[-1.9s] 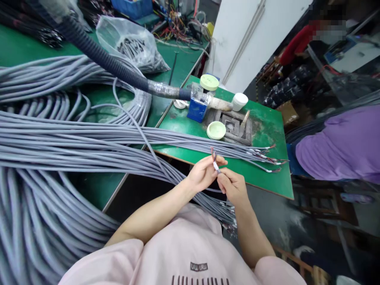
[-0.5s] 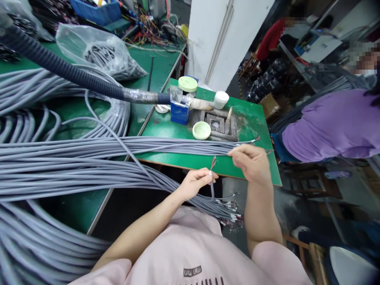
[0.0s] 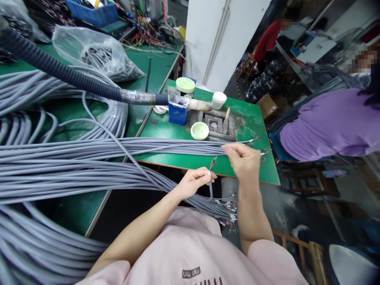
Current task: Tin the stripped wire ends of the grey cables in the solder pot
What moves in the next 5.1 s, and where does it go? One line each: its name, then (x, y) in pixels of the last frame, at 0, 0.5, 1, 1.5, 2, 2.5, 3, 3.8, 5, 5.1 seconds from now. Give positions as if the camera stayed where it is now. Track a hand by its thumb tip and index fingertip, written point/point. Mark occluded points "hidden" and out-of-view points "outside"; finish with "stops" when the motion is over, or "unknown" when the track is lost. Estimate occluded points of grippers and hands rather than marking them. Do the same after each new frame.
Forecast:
grey cable with stripped wire ends: (211, 189) (211, 187) (204, 188) (232, 167) (210, 157) (208, 154) (207, 154) (194, 138) (223, 166) (231, 178)
left hand: (212, 177)/(216, 179) (208, 172)/(210, 178) (198, 161)/(202, 162) (229, 227)/(239, 224) (207, 174)/(209, 174) (207, 173)/(207, 173) (206, 173)/(207, 173) (207, 172)/(207, 172) (209, 189)/(217, 193) (206, 179)/(215, 191)
right hand: (223, 149)/(220, 153) (206, 161)/(206, 164) (206, 175)/(195, 172) (244, 127)/(241, 120) (209, 112)/(207, 116) (197, 117)/(198, 122) (197, 119)/(198, 124) (222, 100)/(221, 107) (223, 125)/(218, 124) (217, 152)/(211, 150)

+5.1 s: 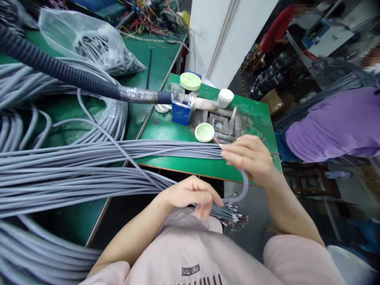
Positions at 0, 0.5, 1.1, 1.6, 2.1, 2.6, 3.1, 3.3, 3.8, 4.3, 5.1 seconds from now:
grey cable with stripped wire ends: (242, 195) (219, 212) (215, 195) (216, 195) (218, 197) (218, 197) (234, 218) hidden hidden hidden hidden
grey cable with stripped wire ends: hidden hidden hidden hidden hidden hidden hidden hidden (203, 155) (240, 178) (227, 223)
left hand: (215, 195)/(223, 205) (213, 179)/(211, 193) (216, 181)/(222, 192) (215, 181)/(220, 187) (217, 180)/(223, 186) (217, 181)/(221, 187) (199, 156)/(198, 151) (197, 148)/(195, 147) (203, 156)/(202, 156) (213, 181)/(215, 179) (237, 183)/(230, 181)
right hand: (227, 162)/(220, 160) (220, 205)/(206, 207) (214, 201)/(213, 207) (215, 201)/(215, 206) (217, 202)/(217, 209) (219, 203)/(216, 209) (237, 216)/(242, 228) (217, 217)/(214, 221) (210, 174)/(203, 170) (289, 164)/(280, 161) (231, 200)/(225, 200)

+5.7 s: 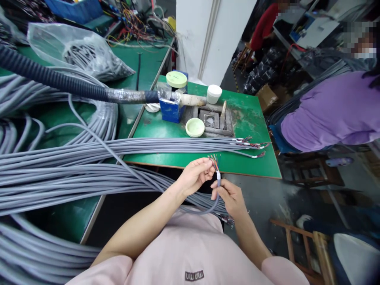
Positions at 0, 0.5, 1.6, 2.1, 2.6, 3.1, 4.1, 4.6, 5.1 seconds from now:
grey cable with stripped wire ends: (214, 207) (219, 192) (204, 180) (203, 179) (214, 168) (211, 168) (216, 160) (213, 161) (211, 161)
left hand: (214, 161)/(212, 166) (218, 169)/(215, 173) (205, 161)/(204, 164) (202, 161)/(202, 162) (192, 155)/(193, 156) (193, 156)/(193, 158) (191, 153)/(190, 156) stops
right hand: (217, 187)/(212, 189) (218, 171)/(213, 168) (207, 164)/(208, 166) (208, 160)/(205, 160) (218, 123)/(222, 131) (194, 125)/(197, 128) (220, 115)/(221, 119) (217, 116)/(218, 117) (215, 117)/(216, 118)

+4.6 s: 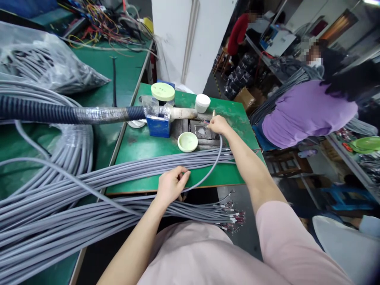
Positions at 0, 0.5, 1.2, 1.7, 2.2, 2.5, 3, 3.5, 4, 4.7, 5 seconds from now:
grey cable with stripped wire ends: (209, 173) (207, 173) (208, 186) (213, 179) (213, 173) (213, 172) (215, 199) (217, 216) (216, 221) (213, 219) (212, 214)
left hand: (188, 172)/(187, 175) (189, 172)/(188, 174) (189, 172)/(188, 173) (188, 172)/(188, 174) (188, 172)/(188, 173) (188, 172)/(188, 173) (200, 175)/(197, 169) (202, 184)/(201, 184) (216, 197)/(220, 195) (213, 202)/(217, 201) (214, 200)/(217, 197)
right hand: (209, 127)/(209, 128) (207, 128)/(207, 129) (188, 139)/(191, 142) (202, 129)/(203, 132) (207, 128)/(209, 130) (207, 128)/(209, 131) (206, 162)/(209, 169) (207, 194)/(205, 196) (213, 204)/(212, 211) (212, 191)/(210, 189) (242, 170)/(236, 171)

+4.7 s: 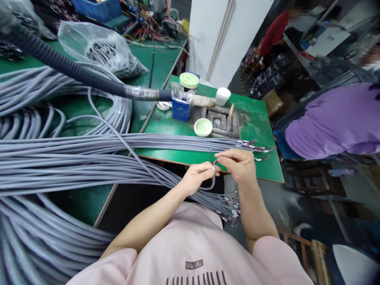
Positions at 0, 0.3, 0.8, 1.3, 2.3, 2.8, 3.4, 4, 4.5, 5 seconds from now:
grey cable with stripped wire ends: (213, 183) (214, 183) (212, 182) (210, 181) (219, 165) (217, 162) (213, 147) (210, 144) (223, 153) (224, 190)
left hand: (215, 171)/(220, 173) (218, 171)/(220, 171) (214, 169)/(217, 171) (203, 153)/(206, 153) (215, 182)/(221, 170) (214, 182)/(221, 169) (215, 181)/(221, 170) (215, 180)/(222, 170) (218, 193)/(227, 182) (219, 163)/(221, 172)
right hand: (216, 158)/(215, 157) (246, 142)/(240, 144) (213, 156)/(215, 157) (212, 168)/(204, 166) (217, 116)/(213, 115) (210, 118)/(207, 119) (234, 102)/(231, 105) (230, 106)/(228, 109) (238, 107)/(234, 108) (228, 184)/(222, 178)

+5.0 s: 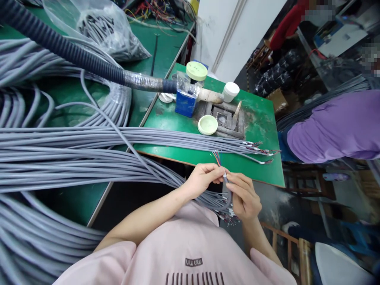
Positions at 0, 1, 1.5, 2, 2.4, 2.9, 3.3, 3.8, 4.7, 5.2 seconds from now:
grey cable with stripped wire ends: (229, 198) (225, 183) (221, 183) (225, 194) (226, 192) (230, 172) (229, 166) (228, 159) (229, 165) (228, 191)
left hand: (227, 169)/(227, 177) (226, 173)/(217, 175) (220, 165)/(213, 169) (222, 170)/(215, 173) (224, 169)/(218, 171) (211, 155)/(210, 157) (211, 157)/(211, 158) (211, 158)/(211, 159) (211, 158)/(211, 159) (218, 159)/(217, 156)
right hand: (232, 190)/(228, 186) (222, 185)/(218, 190) (217, 184)/(213, 188) (218, 171)/(219, 174) (223, 164)/(225, 169) (236, 129)/(241, 134) (232, 120)/(238, 120) (231, 118)/(231, 119) (231, 120)/(232, 119) (221, 166)/(224, 144)

